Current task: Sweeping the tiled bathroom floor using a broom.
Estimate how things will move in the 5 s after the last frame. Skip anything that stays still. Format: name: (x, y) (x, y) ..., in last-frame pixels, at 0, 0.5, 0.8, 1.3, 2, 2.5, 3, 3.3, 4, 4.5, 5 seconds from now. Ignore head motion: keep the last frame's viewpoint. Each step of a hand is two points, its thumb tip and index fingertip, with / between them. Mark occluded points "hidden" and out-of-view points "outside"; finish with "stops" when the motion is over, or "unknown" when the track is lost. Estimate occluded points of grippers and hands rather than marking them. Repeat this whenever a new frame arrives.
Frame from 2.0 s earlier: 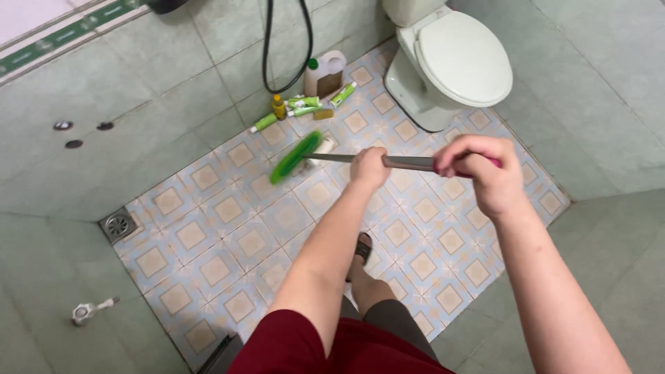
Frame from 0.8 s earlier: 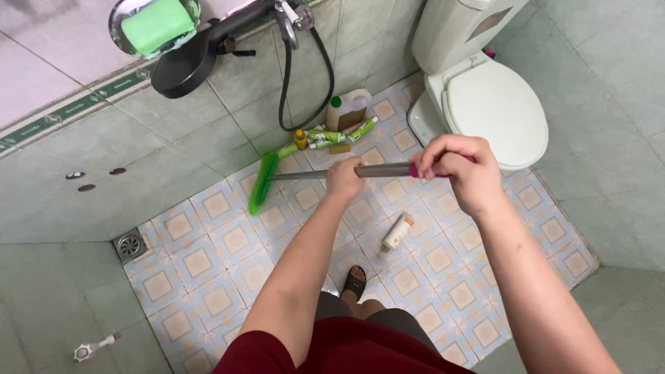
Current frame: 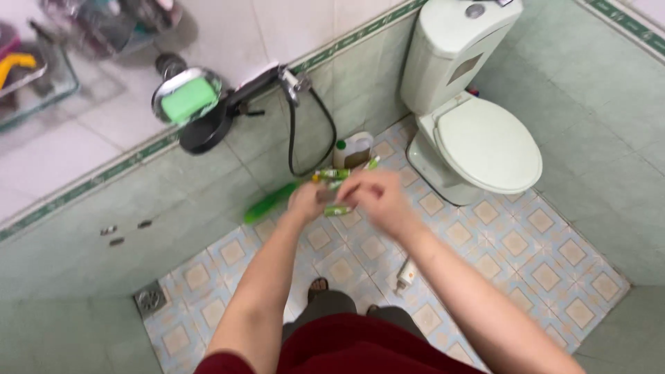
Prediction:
broom with green bristles: (306, 197) (290, 181) (297, 181) (290, 169) (350, 160) (230, 216) (259, 227) (243, 237) (175, 224) (119, 273) (139, 255)
left hand: (326, 202)/(328, 196) (308, 179)/(312, 168) (321, 181)/(321, 175) (313, 168)/(317, 165) (378, 169)/(380, 167) (253, 219)/(256, 212) (292, 218)/(283, 201) (277, 225)/(277, 214) (220, 208)/(225, 200) (166, 262)/(165, 251) (195, 237)/(193, 226)
right hand: (355, 196)/(344, 197) (335, 153)/(321, 160) (318, 175)/(310, 180) (317, 141)/(310, 152) (381, 108)/(367, 117) (268, 190)/(260, 197) (293, 161)/(276, 163) (282, 174)/(274, 175) (191, 148)/(177, 156) (135, 222)/(125, 230) (140, 185)/(132, 192)

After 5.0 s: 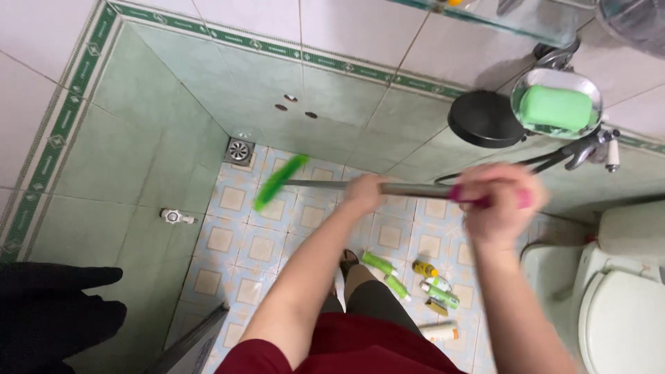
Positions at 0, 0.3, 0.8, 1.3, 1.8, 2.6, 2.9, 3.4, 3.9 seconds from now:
broom with green bristles: (359, 187) (300, 184) (398, 169) (312, 157) (217, 353) outside outside outside outside
dark door with frosted glass: (192, 348) (192, 348) (192, 348) (192, 348) (192, 348) outside outside outside outside
left hand: (381, 195)/(385, 182) (316, 185)/(307, 170) (403, 175)/(404, 168) (321, 149)/(314, 144) (188, 316)/(177, 315) outside outside outside outside
right hand: (494, 182)/(482, 182) (380, 187)/(366, 186) (399, 138)/(400, 145) (317, 128)/(325, 151) (141, 348)/(167, 348) outside outside outside outside

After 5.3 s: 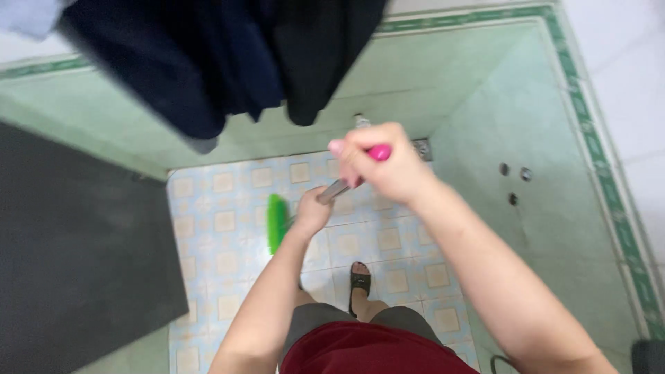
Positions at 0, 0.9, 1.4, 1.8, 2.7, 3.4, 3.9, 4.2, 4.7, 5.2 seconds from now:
broom with green bristles: (320, 198) (340, 188) (384, 149) (396, 158) (405, 161) (396, 149) (346, 151) (294, 148) (197, 146) (104, 165)
left hand: (332, 198)/(333, 196) (346, 195)/(342, 187) (383, 151)/(383, 144) (396, 148)/(389, 153) (399, 151)/(397, 148) (394, 123)/(390, 131) (366, 139)/(352, 145) (325, 142)/(320, 148) (244, 146)/(247, 144) (164, 154)/(164, 150)
right hand: (336, 147)/(350, 176) (412, 189)/(406, 200) (515, 126)/(497, 152) (554, 154)/(526, 182) (523, 176)/(513, 203) (645, 124)/(608, 182) (361, 126)/(377, 161) (251, 114)/(271, 139) (133, 112)/(149, 136) outside/(26, 169)

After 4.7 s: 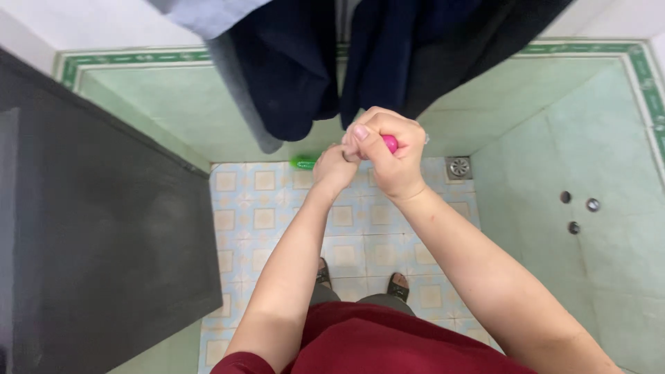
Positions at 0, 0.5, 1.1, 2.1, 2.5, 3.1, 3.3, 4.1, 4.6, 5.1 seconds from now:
broom with green bristles: (343, 155) (252, 165) (254, 175) (271, 176) (218, 193) (200, 214) (191, 180) (235, 142) (246, 159) (408, 177)
left hand: (359, 156)/(356, 153) (280, 156)/(278, 152) (292, 168)/(291, 169) (314, 173)/(315, 155) (245, 192)/(249, 175) (230, 203)/(223, 199) (218, 163)/(218, 166) (270, 140)/(273, 145) (276, 158)/(274, 160) (434, 185)/(428, 184)
right hand: (359, 126)/(361, 149) (217, 152)/(233, 168) (214, 160)/(231, 178) (202, 148)/(227, 170) (188, 210)/(225, 206) (154, 153)/(190, 165) (165, 164)/(187, 176) (158, 56)/(187, 86) (254, 108)/(271, 134) (419, 123)/(432, 155)

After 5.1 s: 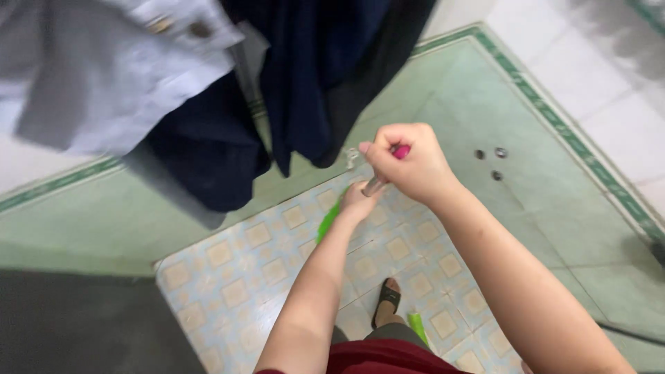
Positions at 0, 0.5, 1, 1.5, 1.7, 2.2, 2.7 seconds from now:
broom with green bristles: (366, 191) (347, 209) (221, 263) (279, 231) (260, 228) (213, 253) (204, 254)
left hand: (386, 187)/(380, 188) (360, 203)/(356, 205) (239, 260)/(223, 251) (311, 207)/(304, 207) (283, 207)/(283, 208) (235, 233)/(239, 229) (227, 238)/(229, 230)
right hand: (363, 147)/(386, 168) (414, 124)/(429, 148) (229, 250)/(250, 258) (295, 176)/(318, 188) (267, 188)/(287, 193) (252, 230)/(264, 236) (235, 216)/(250, 226)

